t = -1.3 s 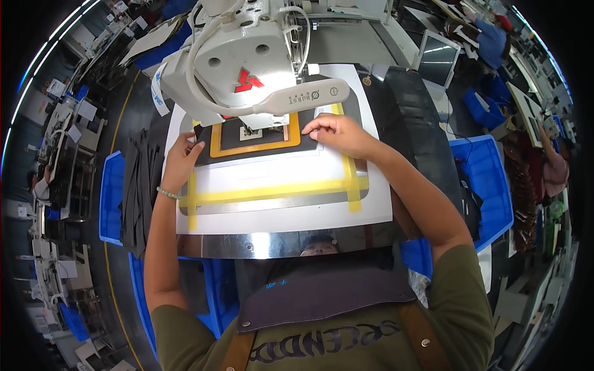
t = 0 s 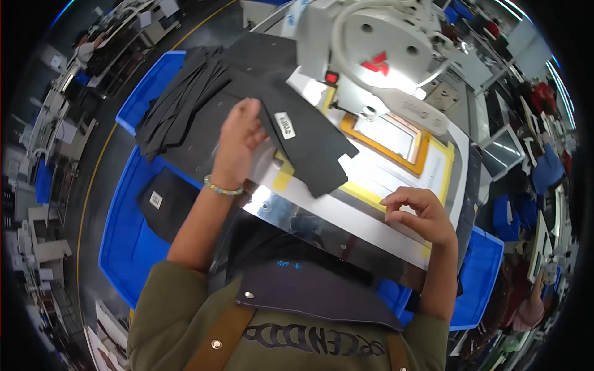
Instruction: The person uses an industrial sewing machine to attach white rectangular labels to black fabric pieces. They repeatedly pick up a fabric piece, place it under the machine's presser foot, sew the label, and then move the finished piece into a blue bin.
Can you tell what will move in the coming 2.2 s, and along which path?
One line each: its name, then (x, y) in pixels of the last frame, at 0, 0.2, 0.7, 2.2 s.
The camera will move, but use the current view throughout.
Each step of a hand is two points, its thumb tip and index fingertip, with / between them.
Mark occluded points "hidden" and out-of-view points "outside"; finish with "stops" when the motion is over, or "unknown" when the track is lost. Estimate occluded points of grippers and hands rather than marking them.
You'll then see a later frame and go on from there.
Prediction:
black fabric piece with white label: (299, 137) (277, 147) (166, 199) (150, 194)
left hand: (257, 104)/(264, 102) (242, 130)/(239, 113) (150, 208)/(142, 205) (355, 169)/(362, 153)
right hand: (393, 218)/(384, 207) (398, 195)/(392, 189) (403, 191)/(396, 189) (366, 175)/(367, 167)

